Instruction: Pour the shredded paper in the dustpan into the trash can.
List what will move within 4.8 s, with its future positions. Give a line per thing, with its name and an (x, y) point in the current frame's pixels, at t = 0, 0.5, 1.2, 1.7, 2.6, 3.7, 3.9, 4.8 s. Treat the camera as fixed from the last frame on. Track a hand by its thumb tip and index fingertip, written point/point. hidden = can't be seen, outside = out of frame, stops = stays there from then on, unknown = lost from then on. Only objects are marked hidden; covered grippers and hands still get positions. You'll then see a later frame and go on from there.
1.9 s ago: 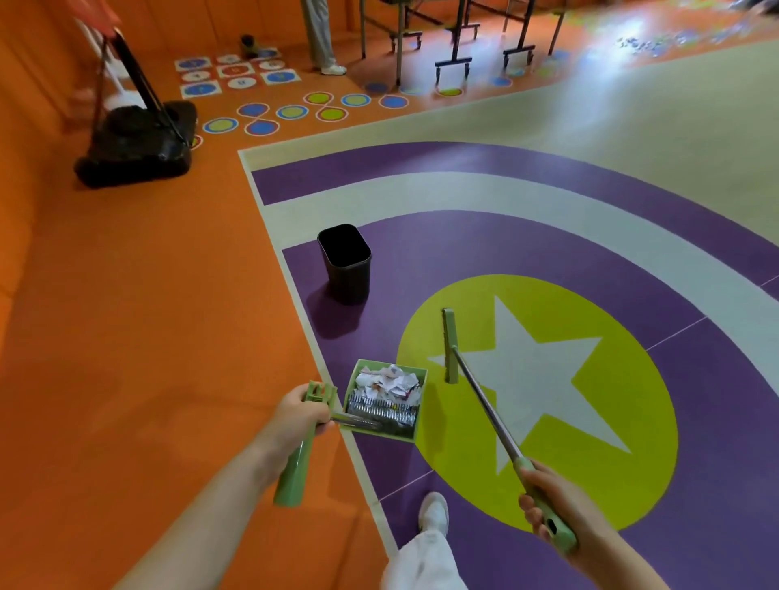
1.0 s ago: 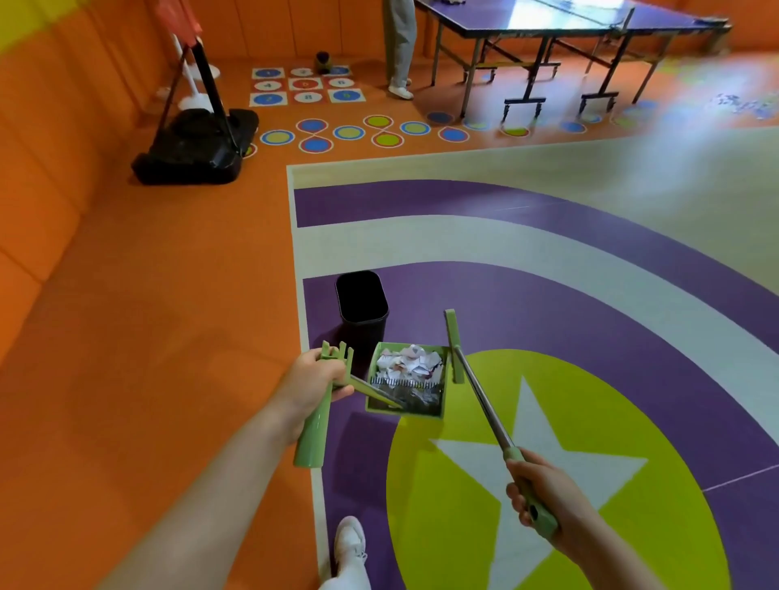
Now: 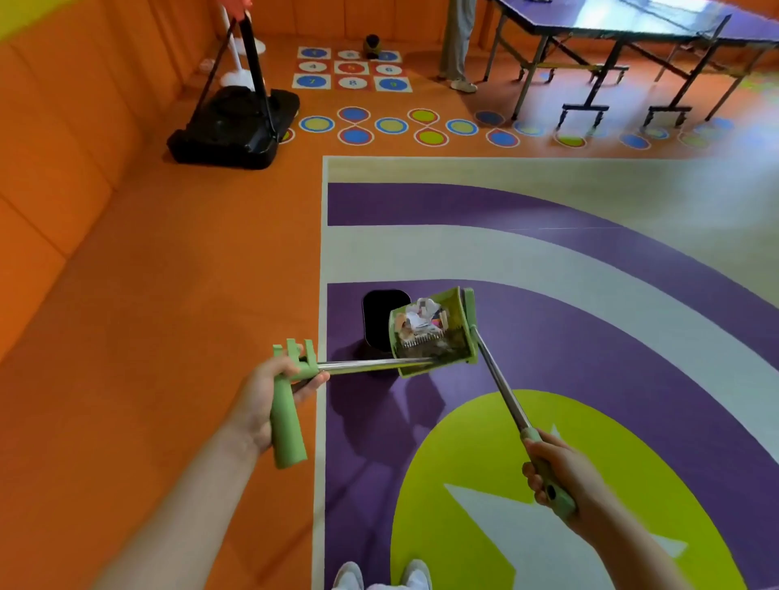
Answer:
green long-handled dustpan: (428, 349) (432, 328) (423, 329) (422, 327) (417, 318) (407, 316) (404, 316) (395, 313)
green broom with metal shaft: (504, 388) (504, 357) (495, 357) (493, 352) (491, 339) (484, 346) stops
shredded white paper: (421, 320) (404, 315) (391, 316) (390, 318) (395, 316) (387, 326) (385, 331) (380, 336)
left hand: (300, 371)/(311, 357) (268, 379)/(283, 371) (269, 377)/(278, 388) (264, 359)/(265, 368) (256, 373)/(260, 381) (251, 390)/(267, 399) (254, 394)/(272, 401) (254, 414)/(277, 418)
right hand: (523, 444)/(519, 430) (528, 410)/(521, 397) (520, 408)/(512, 397) (522, 405)/(514, 397) (522, 395)/(516, 383) (515, 397)/(507, 384) (517, 399)/(509, 384) (513, 401)/(507, 393)

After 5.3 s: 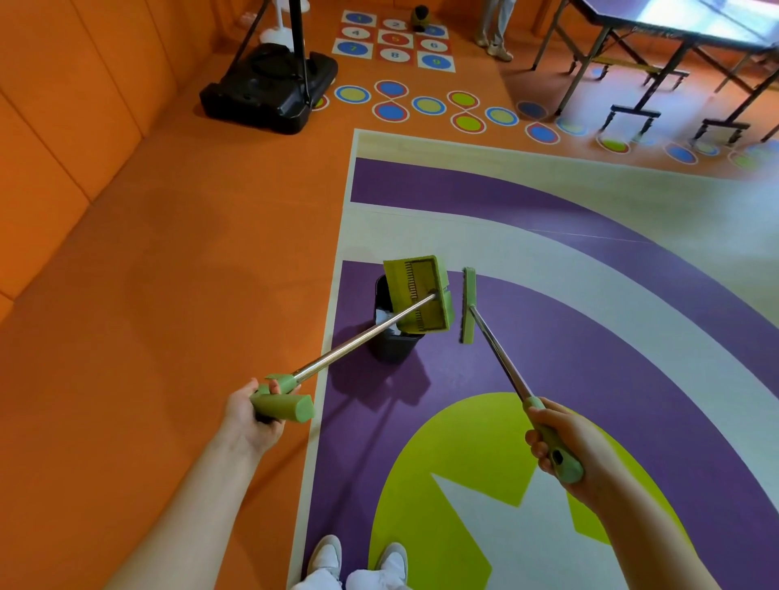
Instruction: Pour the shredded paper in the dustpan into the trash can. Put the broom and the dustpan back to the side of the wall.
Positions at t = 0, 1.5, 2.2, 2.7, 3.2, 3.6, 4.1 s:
green long-handled dustpan: (417, 300) (454, 472) (440, 497) (434, 493) (429, 493) (429, 498) (371, 496)
green broom with metal shaft: (500, 354) (572, 477) (471, 498) (469, 458) (457, 456) (448, 454) (353, 438)
left hand: (260, 375)/(281, 381) (435, 445)/(428, 437) (442, 475)/(439, 432) (440, 484)/(446, 452) (442, 461)/(439, 465) (443, 481)/(439, 452) (342, 460)/(327, 464)
right hand: (525, 413)/(519, 402) (590, 538)/(587, 527) (473, 535)/(478, 536) (457, 441)/(467, 459) (457, 440)/(456, 460) (437, 465)/(436, 447) (349, 424)/(366, 423)

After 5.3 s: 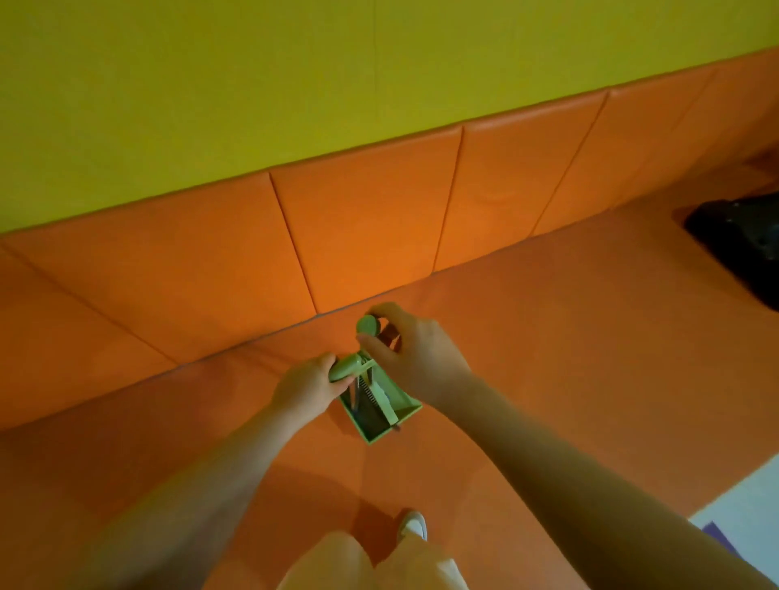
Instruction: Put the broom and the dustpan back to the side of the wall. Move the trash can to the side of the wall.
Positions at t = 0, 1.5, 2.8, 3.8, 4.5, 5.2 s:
green long-handled dustpan: (369, 411) (324, 252) (354, 332) stops
green broom with metal shaft: (370, 367) (343, 290) (334, 287) stops
left hand: (352, 375)/(332, 370) (300, 223)/(293, 218) (553, 390)/(546, 376) outside outside outside
right hand: (361, 333)/(365, 317) (319, 175)/(319, 163) (599, 441)/(621, 433) outside outside outside

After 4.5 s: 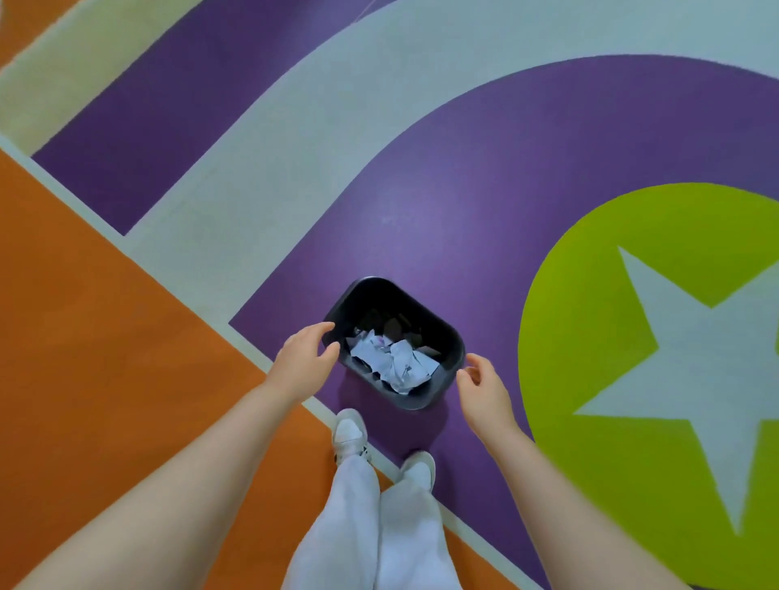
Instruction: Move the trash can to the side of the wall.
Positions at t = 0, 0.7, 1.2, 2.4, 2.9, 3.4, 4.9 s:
black trash can: (394, 343) (398, 345) (366, 334) outside outside outside outside
shredded white paper: (393, 359) (394, 351) (365, 341) outside outside outside outside
left hand: (335, 341)/(332, 321) (346, 319)/(342, 317) (287, 323)/(287, 309) outside unknown
right hand: (463, 373)/(466, 358) (442, 360)/(449, 363) (428, 333)/(427, 334) outside outside outside outside

